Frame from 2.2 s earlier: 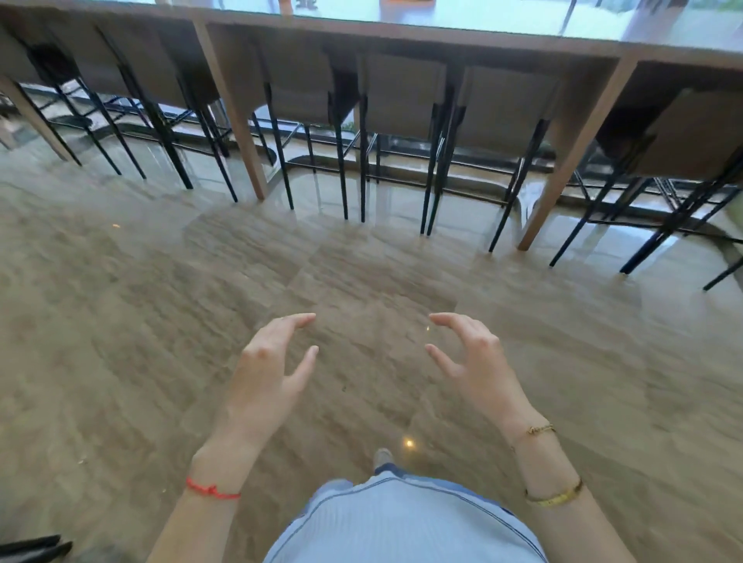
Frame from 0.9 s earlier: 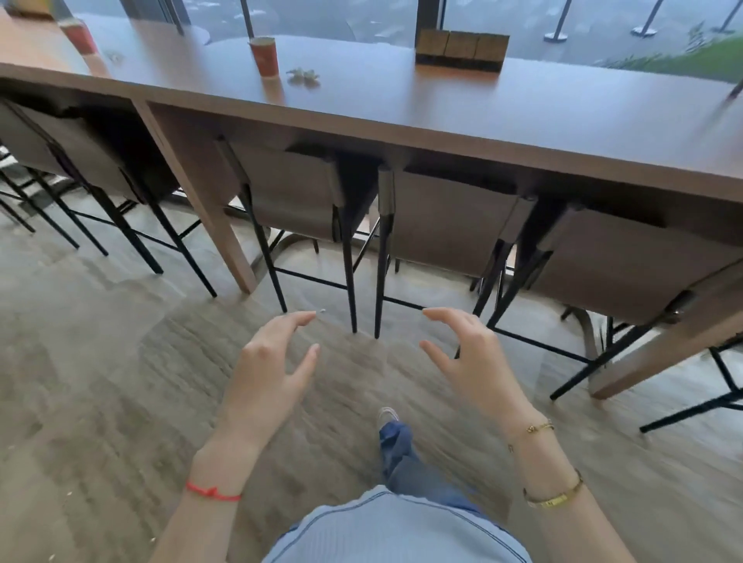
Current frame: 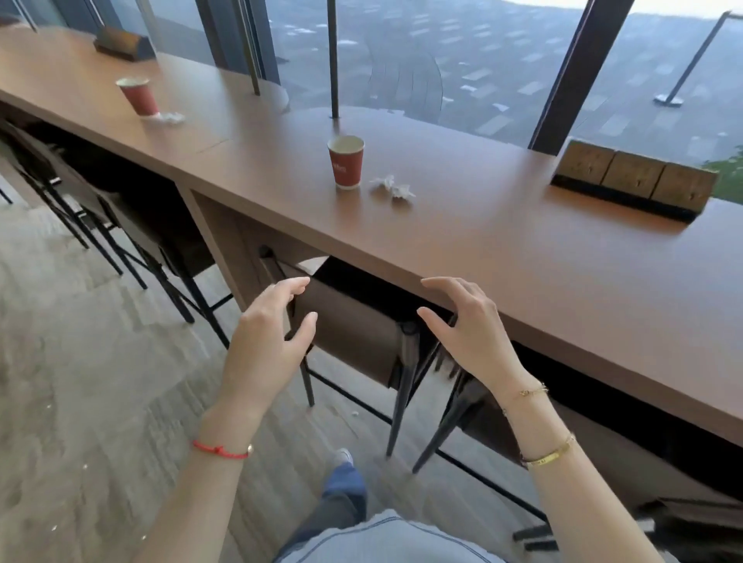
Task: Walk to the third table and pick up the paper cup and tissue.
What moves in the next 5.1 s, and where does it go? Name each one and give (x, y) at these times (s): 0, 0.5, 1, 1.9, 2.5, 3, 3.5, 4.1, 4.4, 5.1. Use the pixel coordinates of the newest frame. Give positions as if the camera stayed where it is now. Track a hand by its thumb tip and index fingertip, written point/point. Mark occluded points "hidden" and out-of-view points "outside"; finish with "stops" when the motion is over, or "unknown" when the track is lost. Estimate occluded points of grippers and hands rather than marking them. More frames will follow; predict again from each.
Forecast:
red paper cup: (346, 161) (346, 161) (350, 167) (364, 212) (364, 301) (397, 544) hidden hidden hidden hidden
crumpled white tissue: (392, 188) (392, 188) (387, 194) (434, 228) (423, 381) outside hidden hidden hidden hidden
left hand: (313, 316)/(309, 281) (327, 183)/(312, 152) (352, 173)/(335, 152) (364, 229)/(351, 189) (339, 325)/(354, 275) outside/(397, 522) unknown
right hand: (422, 310)/(423, 283) (388, 187)/(392, 168) (385, 184)/(384, 186) (428, 223)/(428, 214) (412, 379)/(419, 370) outside unknown

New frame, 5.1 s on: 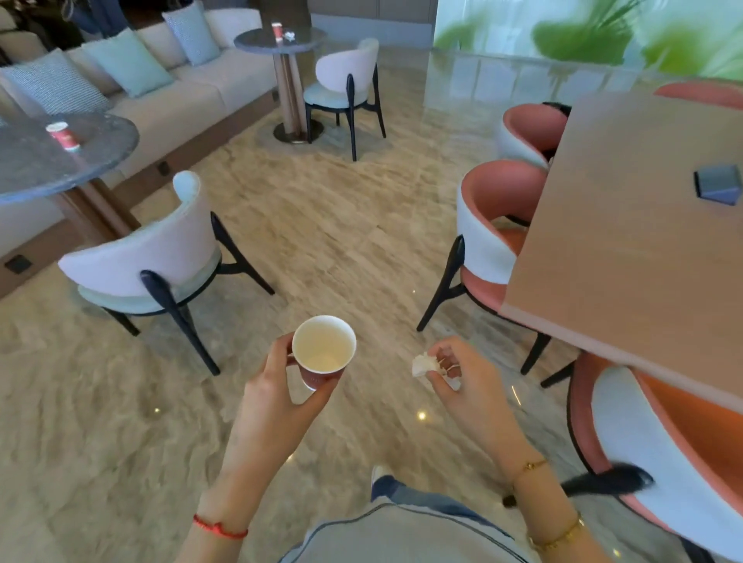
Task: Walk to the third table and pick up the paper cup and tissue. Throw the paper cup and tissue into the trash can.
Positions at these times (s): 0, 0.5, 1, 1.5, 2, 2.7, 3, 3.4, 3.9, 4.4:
red paper cup: (323, 349) (317, 186) (338, 95) (388, 52) (433, 34) (498, 16) (527, 20) (559, 35) (567, 57) hidden
crumpled white tissue: (426, 366) (388, 207) (388, 113) (427, 76) (463, 58) (516, 39) (543, 39) (571, 45) (569, 62) hidden
left hand: (338, 385)/(305, 343) (328, 202)/(305, 183) (341, 108)/(330, 90) (392, 60)/(384, 50) (435, 42)/(431, 32) (496, 23)/(496, 13) (525, 26)/(527, 17) (557, 38)/(558, 33) (565, 55)/(573, 53) (574, 30)/(580, 31)
right hand: (426, 374)/(428, 359) (390, 213)/(389, 201) (389, 117)/(390, 108) (427, 80)/(429, 73) (462, 61)/(465, 56) (515, 41)/(518, 37) (543, 42)/(545, 38) (570, 46)/(573, 44) (577, 58)/(582, 60) (581, 40)/(588, 42)

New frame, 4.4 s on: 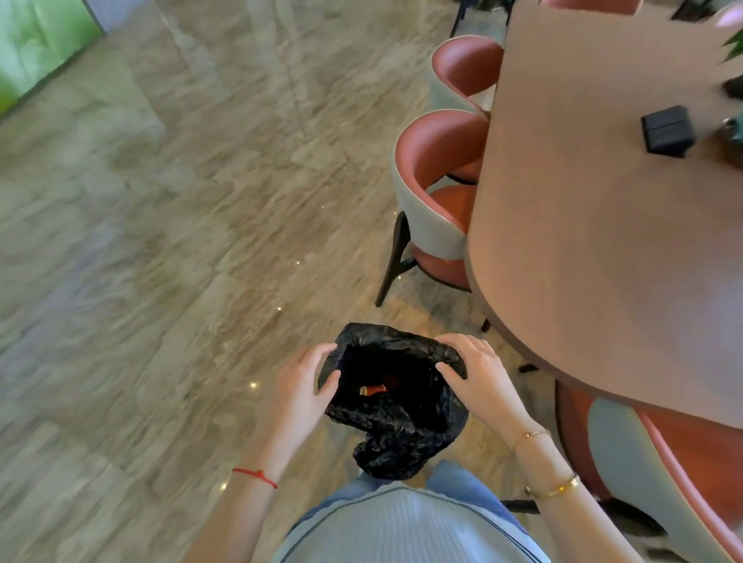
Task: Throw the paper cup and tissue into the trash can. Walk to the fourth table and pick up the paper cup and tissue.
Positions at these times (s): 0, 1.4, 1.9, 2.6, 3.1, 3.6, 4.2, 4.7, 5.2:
left hand: (341, 372)/(337, 347) outside outside unknown
right hand: (439, 361)/(438, 337) outside outside unknown

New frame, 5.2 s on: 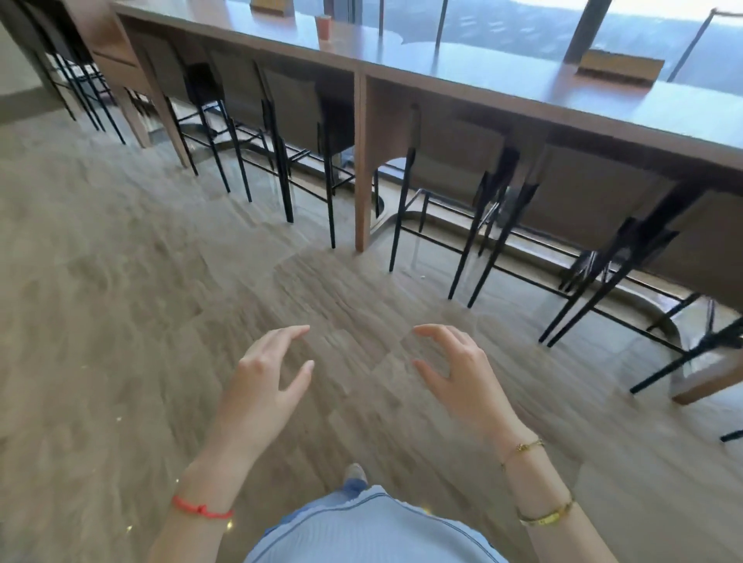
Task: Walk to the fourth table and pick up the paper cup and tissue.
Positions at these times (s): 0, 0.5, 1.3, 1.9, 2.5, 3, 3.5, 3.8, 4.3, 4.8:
red paper cup: (323, 28) (323, 28) (323, 28) (323, 28) (323, 28) (323, 28) (317, 19) (278, 20) (213, 32) (157, 77)
crumpled white tissue: hidden hidden (342, 41) (342, 41) (342, 41) (342, 40) (332, 34) (306, 25) (244, 27) (184, 64)
left hand: (308, 368)/(309, 334) (281, 220)/(280, 200) (243, 111)/(239, 100) (242, 41)/(240, 32) (295, 14)/outside (323, 25)/(316, 9) (315, 21)/(311, 9) (281, 23)/(272, 9) (223, 35)/(204, 21) (176, 77)/(148, 64)
right hand: (414, 360)/(415, 330) (357, 217)/(357, 201) (298, 107)/(295, 98) (283, 52)/(285, 46) (326, 29)/(329, 22) (339, 38)/(339, 37) (330, 33)/(327, 32) (303, 23)/(301, 22) (242, 27)/(239, 27) (182, 66)/(178, 66)

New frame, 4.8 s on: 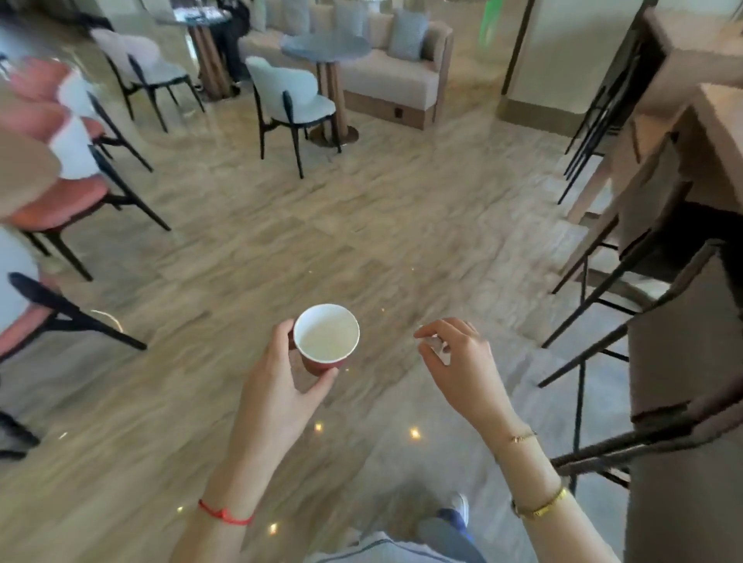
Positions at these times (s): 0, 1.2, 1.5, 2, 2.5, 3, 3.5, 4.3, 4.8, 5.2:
red paper cup: (326, 338) outside outside hidden hidden hidden hidden hidden hidden hidden
crumpled white tissue: (439, 344) outside outside outside hidden hidden hidden hidden hidden hidden
left hand: (337, 374)/(303, 326) outside outside unknown
right hand: (423, 347)/(418, 340) outside outside outside unknown

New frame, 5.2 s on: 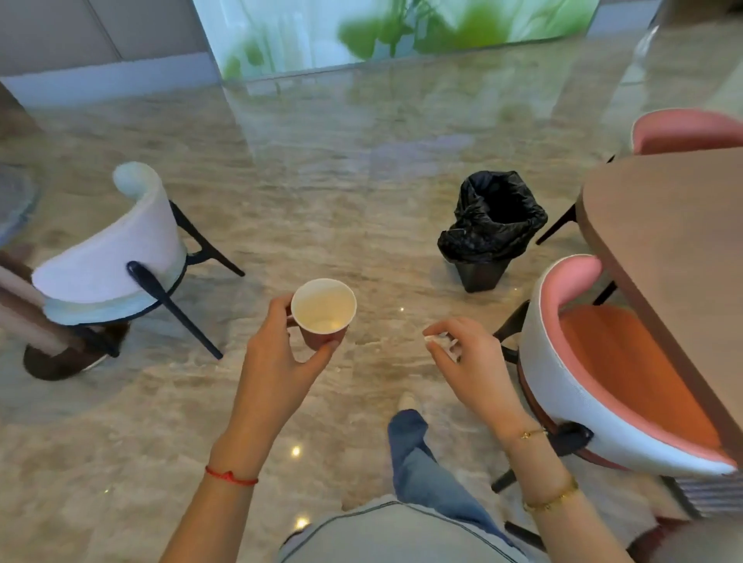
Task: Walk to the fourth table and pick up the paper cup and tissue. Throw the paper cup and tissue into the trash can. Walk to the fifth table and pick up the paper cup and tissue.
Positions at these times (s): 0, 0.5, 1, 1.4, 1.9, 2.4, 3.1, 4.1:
red paper cup: (323, 312) (422, 147) (463, 100) (489, 71) (506, 86) (515, 126) hidden hidden
crumpled white tissue: (439, 340) (494, 186) (517, 140) (529, 101) (539, 103) (531, 127) hidden hidden
left hand: (343, 343)/(308, 297) (431, 168)/(414, 136) (467, 118)/(459, 91) (490, 83)/(486, 62) (508, 95)/(503, 80) (513, 125)/(507, 112) (485, 91)/(481, 84) (360, 152)/(342, 144)
right hand: (431, 344)/(427, 337) (490, 190)/(486, 184) (512, 142)/(510, 137) (526, 102)/(525, 98) (534, 103)/(533, 100) (542, 125)/(543, 125) (537, 93)/(535, 88) (382, 130)/(370, 125)

